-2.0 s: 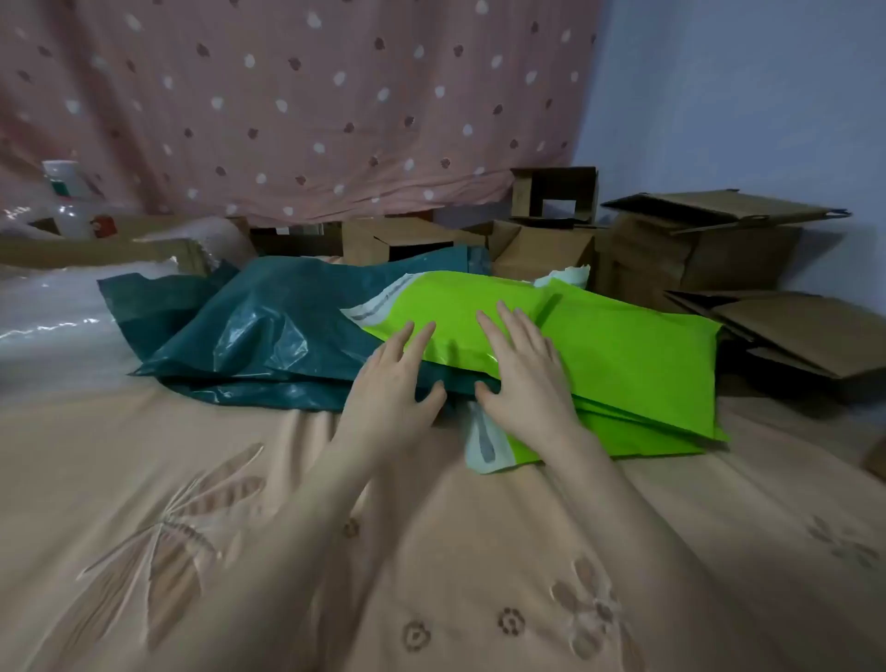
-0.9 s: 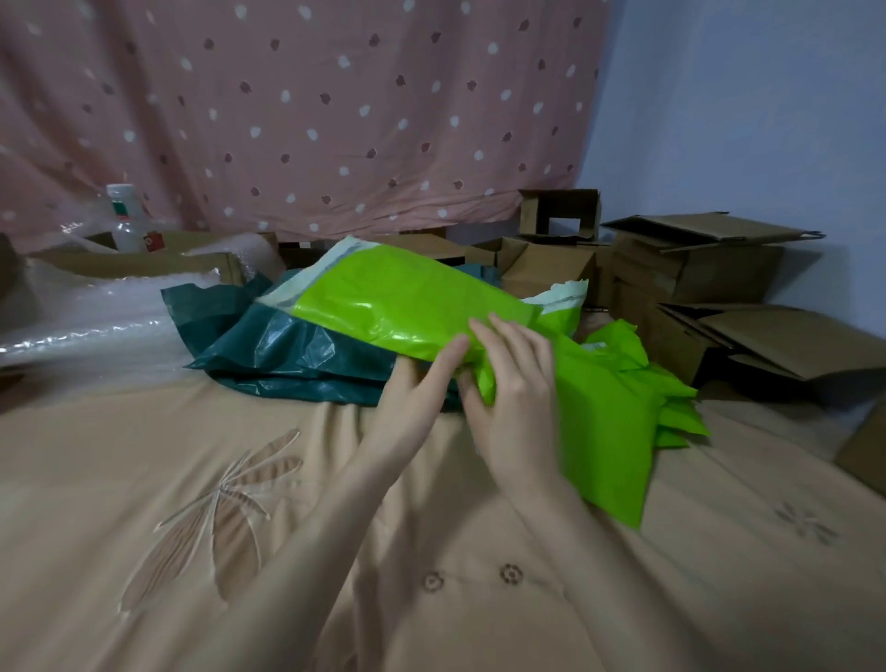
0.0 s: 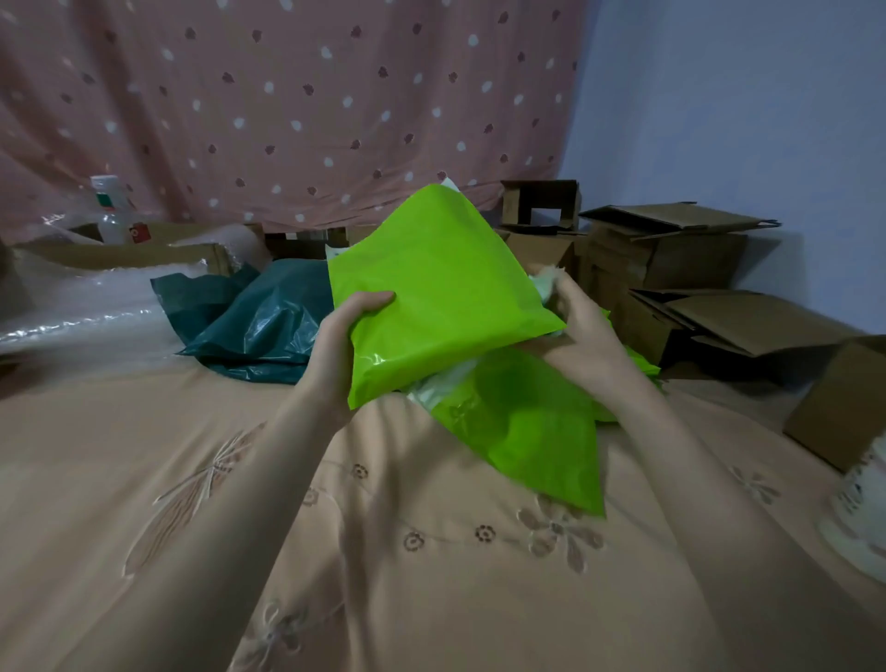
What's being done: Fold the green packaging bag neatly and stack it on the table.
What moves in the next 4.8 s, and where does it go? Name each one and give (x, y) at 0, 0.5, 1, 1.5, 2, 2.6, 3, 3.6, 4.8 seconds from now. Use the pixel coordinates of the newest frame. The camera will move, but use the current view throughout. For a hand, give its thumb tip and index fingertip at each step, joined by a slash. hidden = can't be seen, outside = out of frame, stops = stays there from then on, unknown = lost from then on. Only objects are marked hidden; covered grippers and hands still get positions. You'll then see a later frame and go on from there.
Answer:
lime green mailer bag: (436, 291) (415, 284) (394, 279) (399, 276) (455, 314) (470, 293) (463, 319) (416, 358) (401, 371)
lime green mailer bag: (526, 423) (558, 464) (576, 452) (540, 396) (551, 391) stops
left hand: (393, 295)/(404, 284) (397, 299)/(393, 288) (414, 307)/(401, 295) (431, 306)/(415, 295) (471, 337)/(462, 328) (472, 335)/(459, 312) (432, 322)/(436, 323) (395, 353)/(402, 354) (337, 353)/(347, 358)
right hand: (491, 339)/(514, 276) (527, 338)/(519, 334) (562, 327)/(576, 311) (605, 319)/(607, 293) (582, 335)/(600, 309) (555, 290)/(571, 266) (519, 320)/(522, 298) (475, 375)/(494, 338) (464, 374)/(462, 366)

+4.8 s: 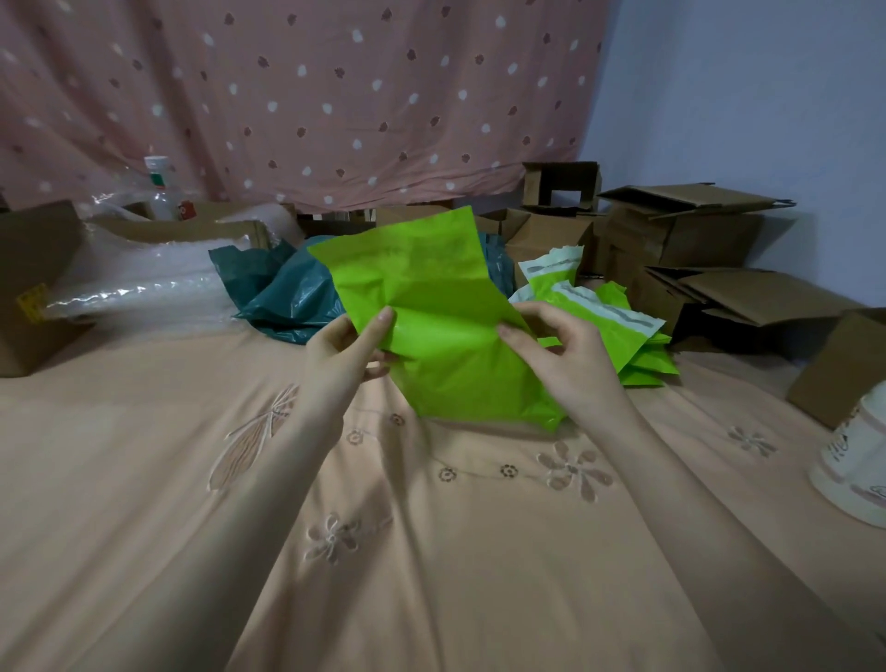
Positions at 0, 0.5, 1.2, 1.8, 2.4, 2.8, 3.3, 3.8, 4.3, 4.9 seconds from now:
lime green mailer bag: (440, 326) (427, 330) (437, 365) (433, 406) (439, 387) (440, 385) (446, 388) stops
left hand: (386, 309)/(393, 315) (382, 322)/(388, 328) (374, 386)/(372, 397) (378, 390)/(365, 409) (389, 359)/(396, 353) (376, 347)/(393, 352) (378, 348)/(394, 343) stops
right hand: (496, 327)/(497, 317) (496, 336)/(484, 340) (491, 382)/(531, 413) (476, 404)/(510, 438) (472, 369)/(476, 372) (470, 360)/(476, 347) (486, 350)/(488, 349) (485, 354)/(483, 355) (484, 357)/(490, 364) (494, 345)/(507, 367)

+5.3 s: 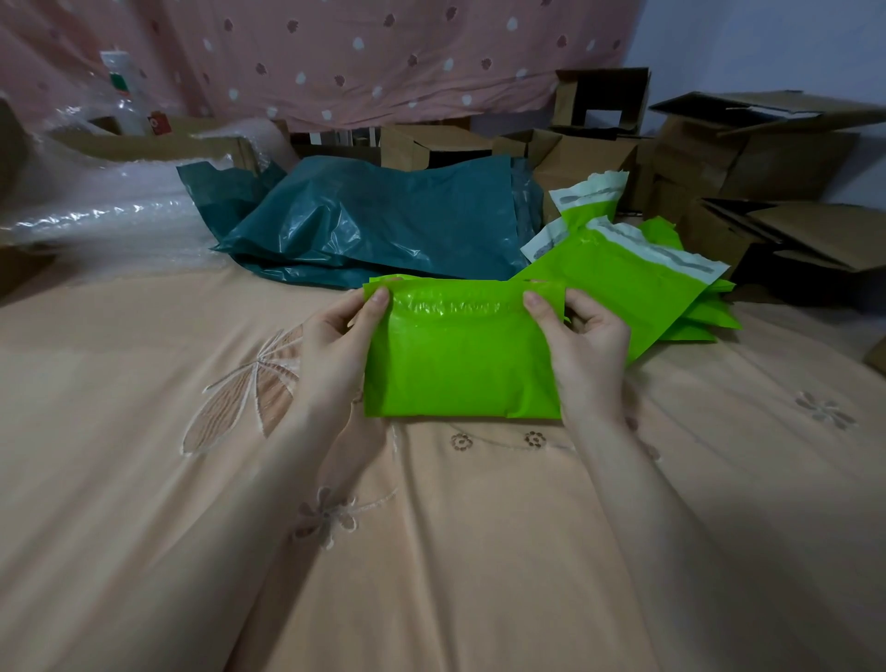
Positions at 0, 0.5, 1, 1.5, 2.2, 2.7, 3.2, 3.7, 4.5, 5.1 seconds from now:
lime green mailer bag: (464, 348) (462, 354) (460, 362) (458, 380) (463, 376) (464, 373) (468, 377) (474, 379) (476, 381) (460, 379)
left hand: (385, 291)/(399, 289) (392, 299)/(392, 276) (390, 306)/(390, 286) (388, 318)/(381, 293) (459, 385)/(466, 334) (463, 383)/(466, 320) (519, 381)/(519, 334) (493, 359)/(487, 304) (403, 385)/(410, 348) (418, 368)/(397, 328)
right hand: (525, 291)/(533, 313) (523, 301)/(533, 286) (515, 305)/(525, 291) (521, 320)/(535, 302) (467, 386)/(462, 337) (469, 384)/(469, 324) (514, 386)/(514, 341) (514, 367)/(512, 318) (405, 385)/(400, 341) (451, 376)/(451, 308)

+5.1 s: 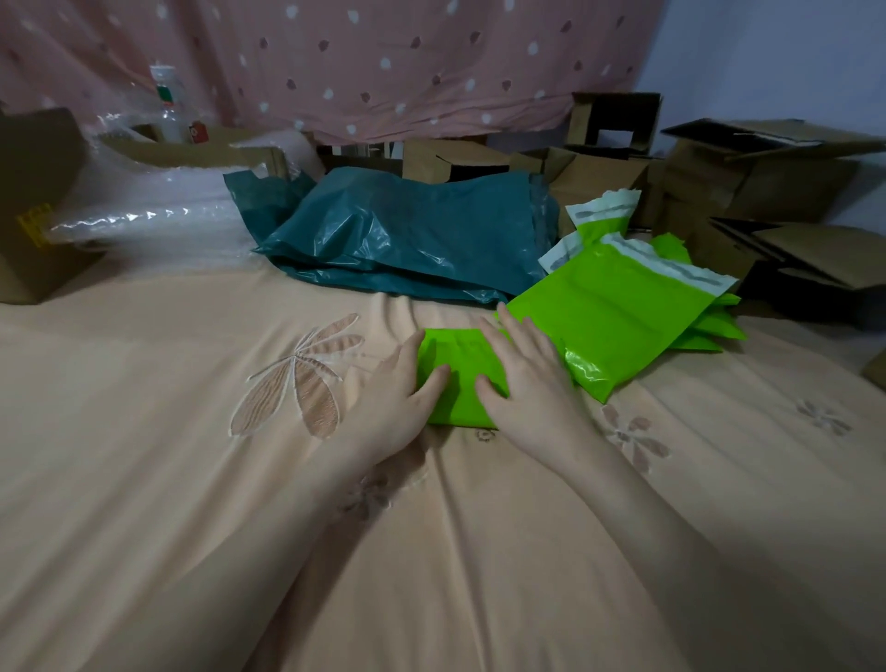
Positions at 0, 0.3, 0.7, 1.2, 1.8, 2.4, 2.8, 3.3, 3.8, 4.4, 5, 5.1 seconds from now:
lime green mailer bag: (485, 377) (508, 376) (557, 351) (667, 335) (859, 354) outside outside outside (850, 377) (818, 361) stops
left hand: (446, 365)/(425, 328) (476, 369)/(451, 309) (531, 328)/(488, 237) (684, 336)/(647, 307) (836, 350)/(827, 332) outside outside outside (842, 388)/(794, 331) (823, 375)/(772, 329) (808, 366)/(777, 340) (817, 366)/(788, 338)
right hand: (477, 374)/(478, 311) (492, 379)/(509, 315) (592, 319)/(614, 271) (734, 298)/(722, 284) outside outside outside outside (860, 422)/(880, 370) (831, 388)/(832, 349) (822, 388)/(849, 353) (831, 384)/(860, 347)

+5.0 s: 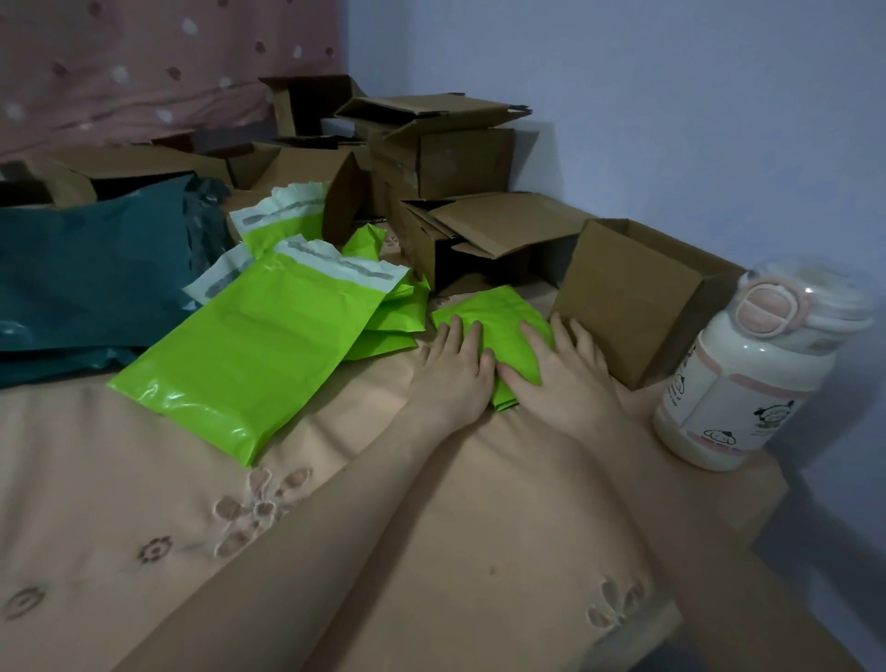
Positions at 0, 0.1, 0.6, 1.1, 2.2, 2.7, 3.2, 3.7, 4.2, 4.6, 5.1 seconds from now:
lime green mailer bag: (260, 346) (260, 346) (260, 346) (260, 346) (200, 256) outside (42, 364) (35, 362) (21, 276) (15, 371) (57, 458)
left hand: (484, 341)/(467, 317) (487, 341)/(471, 315) (367, 334)/(360, 282) (226, 408)/(200, 343) (190, 366)/(185, 300) outside outside outside outside outside outside
right hand: (498, 361)/(520, 317) (498, 358)/(521, 310) (371, 347)/(390, 283) (270, 388)/(323, 344) (212, 357)/(278, 234) (81, 362)/(83, 243) (118, 340)/(209, 278) (129, 360)/(127, 346) (126, 307)/(147, 310) (103, 412)/(82, 406) (120, 440)/(178, 486)

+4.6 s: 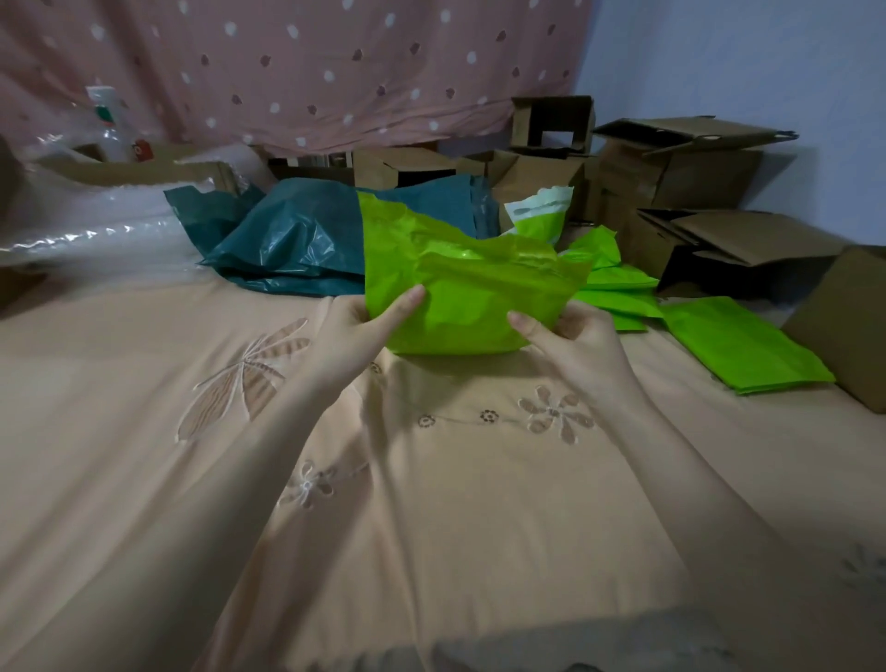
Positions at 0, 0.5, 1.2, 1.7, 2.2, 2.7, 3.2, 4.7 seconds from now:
lime green mailer bag: (468, 284) (461, 343) (458, 368) (454, 381) (456, 346) (450, 352) (454, 390) (465, 392)
left hand: (417, 288)/(428, 304) (409, 321)/(382, 366) (395, 334)/(389, 367) (396, 343)/(399, 351) (401, 322)/(410, 308) (386, 293)/(404, 290) (395, 326)/(388, 314) (462, 396)/(460, 356)
right hand: (509, 318)/(512, 310) (507, 337)/(517, 379) (504, 329)/(542, 369) (506, 342)/(508, 356) (506, 334)/(506, 318) (524, 307)/(519, 311) (522, 338)/(534, 331) (470, 397)/(464, 360)

